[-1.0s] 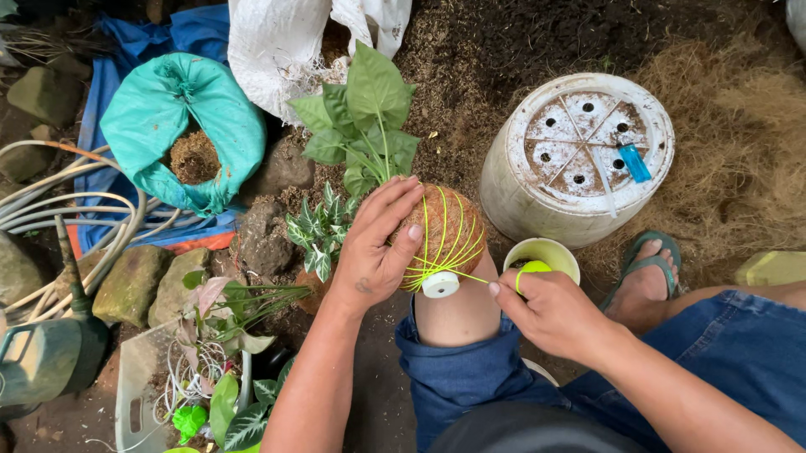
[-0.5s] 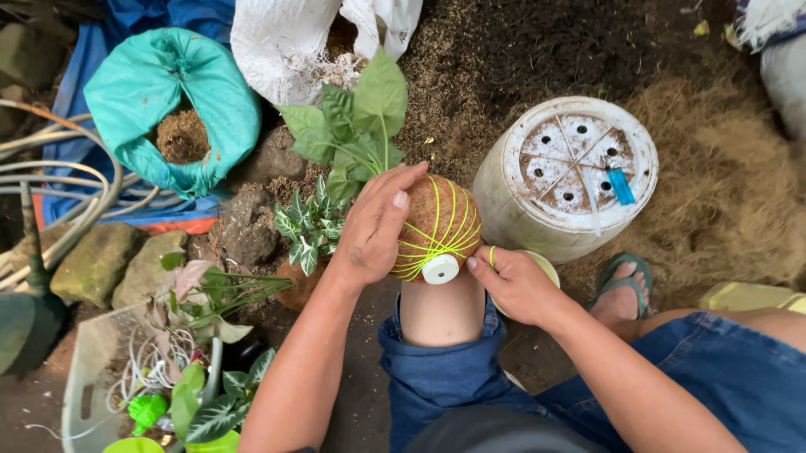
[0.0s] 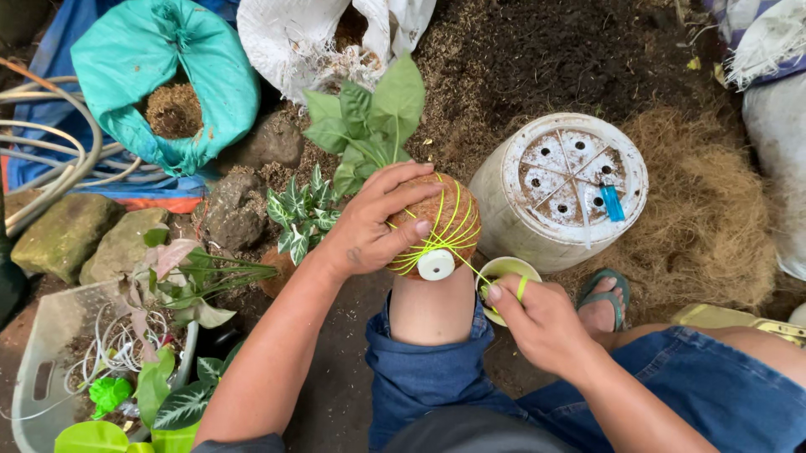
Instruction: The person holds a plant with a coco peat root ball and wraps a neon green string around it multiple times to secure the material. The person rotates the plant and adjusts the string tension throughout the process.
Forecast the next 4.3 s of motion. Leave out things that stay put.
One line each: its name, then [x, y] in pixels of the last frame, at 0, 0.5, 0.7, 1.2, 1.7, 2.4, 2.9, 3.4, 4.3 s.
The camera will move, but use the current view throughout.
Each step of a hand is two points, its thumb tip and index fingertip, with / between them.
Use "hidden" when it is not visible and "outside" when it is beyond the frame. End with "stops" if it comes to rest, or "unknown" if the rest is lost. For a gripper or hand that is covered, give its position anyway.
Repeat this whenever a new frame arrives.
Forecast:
leafy plant with coco root ball: [436, 223] [440, 227] [440, 226] [440, 225] [434, 221] [435, 236] [438, 245] [437, 248] [422, 261]
neon green string: [489, 283] [486, 294] [482, 283] [483, 271] [485, 245] [475, 223] [522, 220] [462, 208] [474, 237]
left hand: [428, 227]/[438, 187] [425, 216]/[441, 193] [425, 215]/[441, 192] [424, 216]/[438, 192] [396, 216]/[408, 186] [437, 267]/[443, 216] [430, 283]/[434, 233] [426, 292]/[428, 241] [387, 323]/[375, 226]
right hand: [494, 289]/[496, 301] [487, 301]/[489, 307] [480, 289]/[485, 297] [476, 273]/[481, 285] [468, 248]/[469, 237] [455, 258]/[487, 240] [533, 222]/[563, 216] [463, 216]/[463, 214] [459, 254]/[471, 248]

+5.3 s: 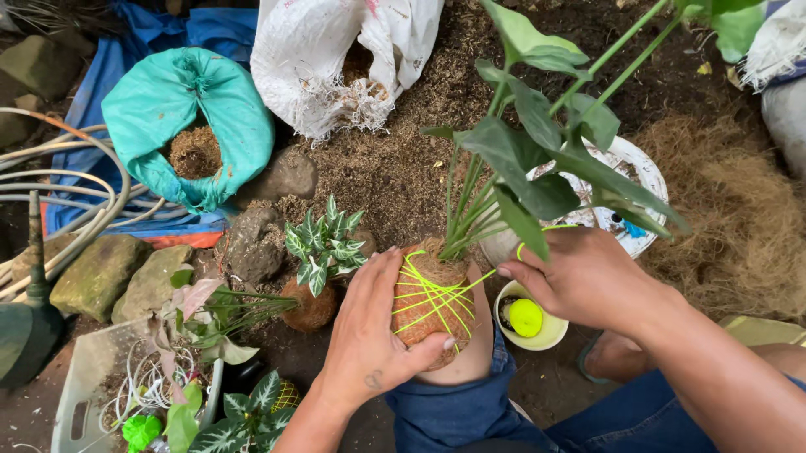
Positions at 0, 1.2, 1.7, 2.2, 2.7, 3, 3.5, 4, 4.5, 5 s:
leafy plant with coco root ball: [436, 292] [412, 297] [437, 295] [448, 297] [449, 297] [444, 298] [435, 301] [433, 300] [419, 294] [450, 274]
neon green string: [496, 271] [471, 271] [479, 289] [507, 317] [528, 309] [542, 352] [533, 330] [516, 327] [475, 310] [497, 304]
left hand: [443, 343]/[391, 253] [339, 242]/[366, 230] [438, 296]/[416, 254] [464, 290]/[437, 253] [457, 291]/[435, 242] [458, 294]/[429, 244] [438, 297]/[420, 249] [421, 291]/[417, 247] [387, 277]/[404, 240] [393, 242]/[408, 228]
right hand: [509, 273]/[521, 261] [457, 283]/[464, 270] [456, 308]/[472, 286] [509, 329]/[528, 336] [540, 314]/[537, 301] [580, 410]/[629, 374] [558, 340]/[554, 334] [521, 332]/[537, 348] [468, 312]/[474, 328] [485, 310]/[492, 323]

